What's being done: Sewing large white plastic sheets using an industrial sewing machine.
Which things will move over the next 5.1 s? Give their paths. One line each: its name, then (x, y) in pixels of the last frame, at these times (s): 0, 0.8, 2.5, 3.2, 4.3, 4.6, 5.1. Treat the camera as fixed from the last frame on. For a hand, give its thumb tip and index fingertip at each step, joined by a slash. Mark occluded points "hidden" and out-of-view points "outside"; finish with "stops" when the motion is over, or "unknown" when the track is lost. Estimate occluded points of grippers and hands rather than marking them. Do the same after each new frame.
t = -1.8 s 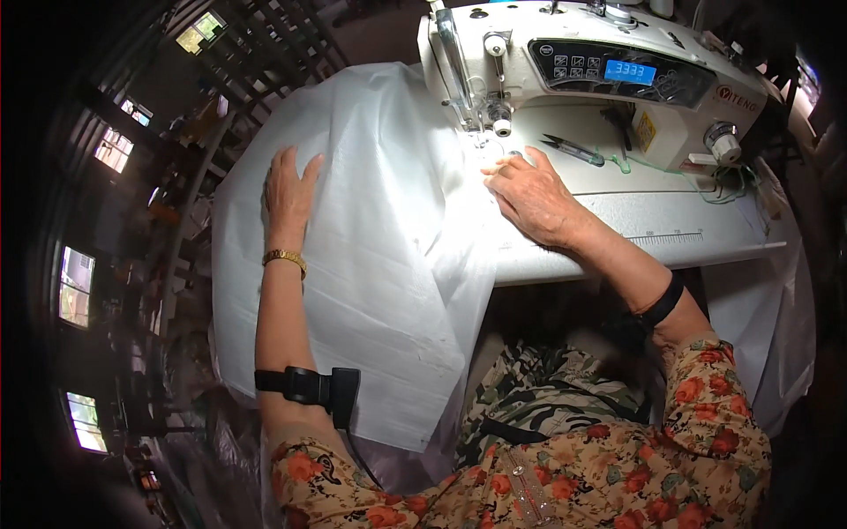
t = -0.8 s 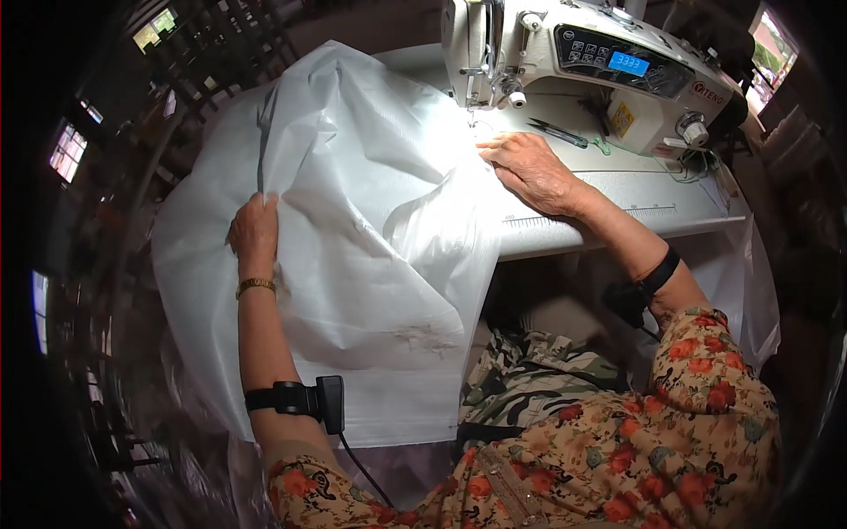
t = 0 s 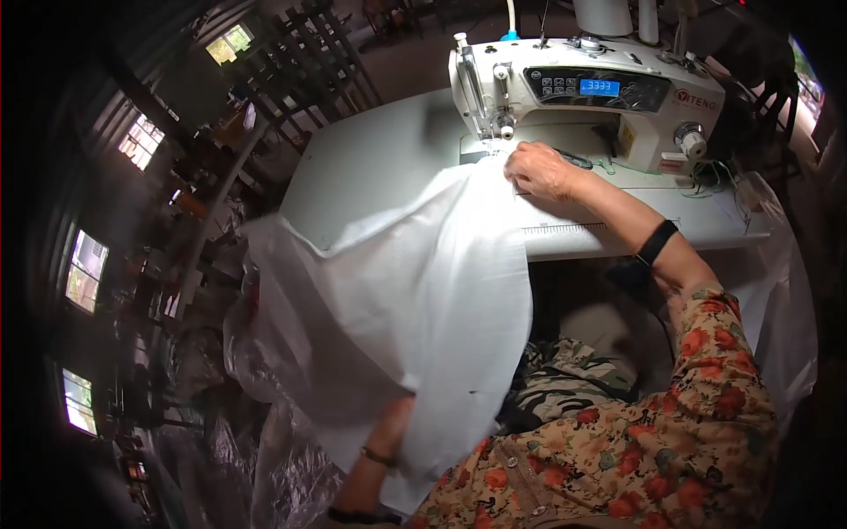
large white woven plastic sheet with clear liner: (404, 304) (370, 286) (394, 275) (401, 272) (373, 314) (384, 307) (397, 321)
left hand: (405, 394)/(408, 386) (480, 360)/(474, 361) unknown
right hand: (514, 183)/(517, 180) (436, 299)/(429, 282) (511, 335)/(514, 316) (525, 336)/(510, 332) (479, 319)/(494, 313) (555, 299)/(568, 316) (501, 193)/(502, 184)

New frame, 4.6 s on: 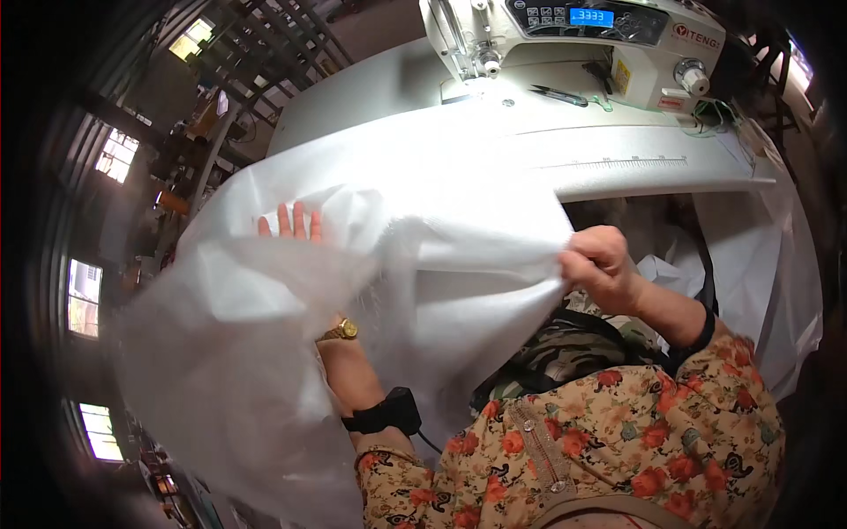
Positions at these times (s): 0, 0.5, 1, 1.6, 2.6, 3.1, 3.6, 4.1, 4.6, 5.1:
large white woven plastic sheet with clear liner: (364, 284) (384, 296) (377, 315) (376, 305) (373, 329) (370, 298) (391, 271) (396, 290) (396, 288) (390, 278)
left hand: (268, 238)/(261, 218) (376, 195)/(366, 181) (394, 208)/(402, 204) (475, 274)/(470, 280) (416, 243)/(403, 211) (335, 233)/(336, 208) (461, 261)/(466, 262) (468, 271)/(477, 273) (473, 256)/(477, 258) (456, 242)/(451, 241)
right hand: (560, 257)/(576, 275) (487, 140)/(487, 132) (496, 276)/(484, 290) (506, 264)/(501, 269) (559, 237)/(553, 271) (535, 264)/(539, 287) (506, 277)/(513, 303) (488, 334)/(499, 325) (480, 343)/(483, 332) (459, 289)/(454, 276)

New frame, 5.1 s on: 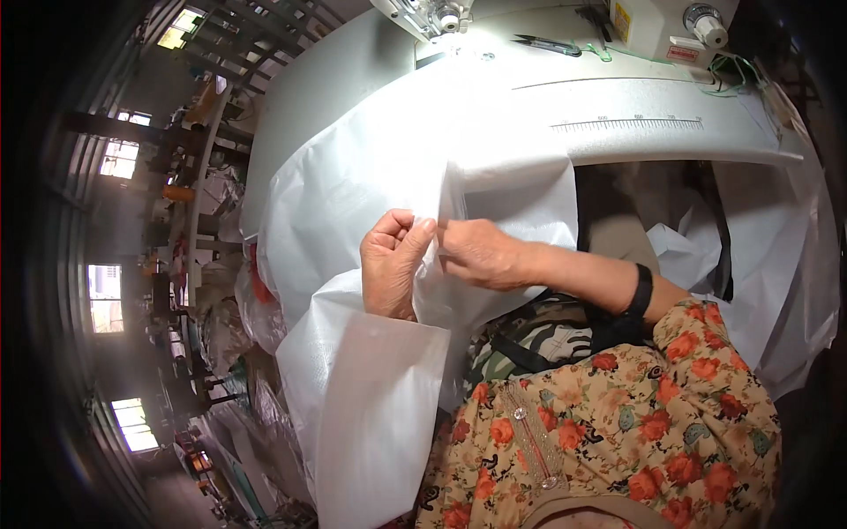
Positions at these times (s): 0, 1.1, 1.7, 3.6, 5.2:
large white woven plastic sheet with clear liner: (371, 258) (367, 282) (367, 297) (368, 299) (377, 308)
left hand: (431, 218)/(427, 216) (470, 220)/(468, 230) (462, 240)/(454, 249) (441, 258)/(435, 256) (454, 243)/(439, 231)
right hand: (447, 261)/(441, 248) (480, 275)/(502, 276) (469, 332)/(482, 317) (475, 67)/(467, 66) (466, 71)/(456, 68)

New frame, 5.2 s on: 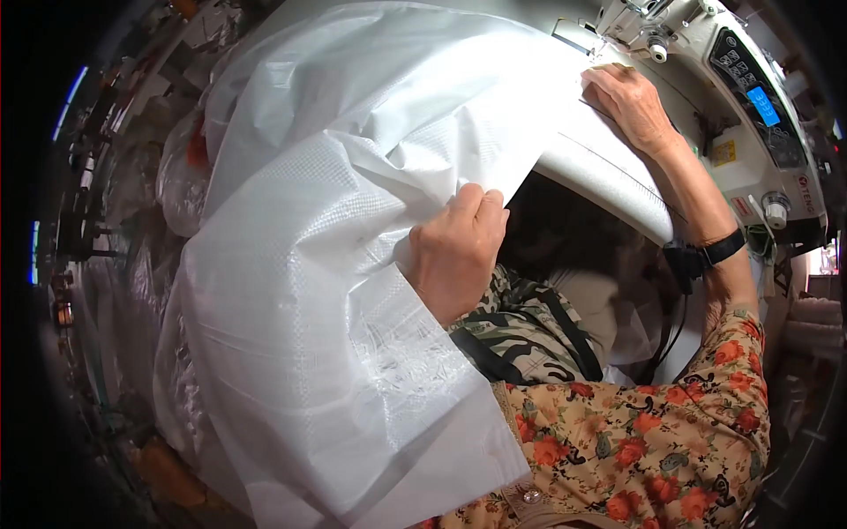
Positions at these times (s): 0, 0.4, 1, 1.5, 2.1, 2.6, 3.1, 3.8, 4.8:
large white woven plastic sheet with clear liner: (351, 238) (342, 238) (342, 246) (399, 251) (399, 218) (412, 217) (416, 196) (437, 177) (400, 186)
left hand: (500, 222)/(498, 201) (498, 209)/(498, 200) (485, 215)/(509, 184) (563, 261)/(580, 235) (549, 254)/(566, 223) (568, 227)/(580, 201) (563, 215)/(572, 195) (563, 192)/(565, 157) (365, 228)/(358, 212)
right hand: (596, 84)/(590, 75) (592, 85)/(588, 79) (591, 81)/(591, 80) (584, 77)/(584, 72) (589, 92)/(597, 82) (595, 91)/(601, 88) (594, 93)/(595, 92) (596, 171)/(586, 172) (496, 302)/(495, 314)

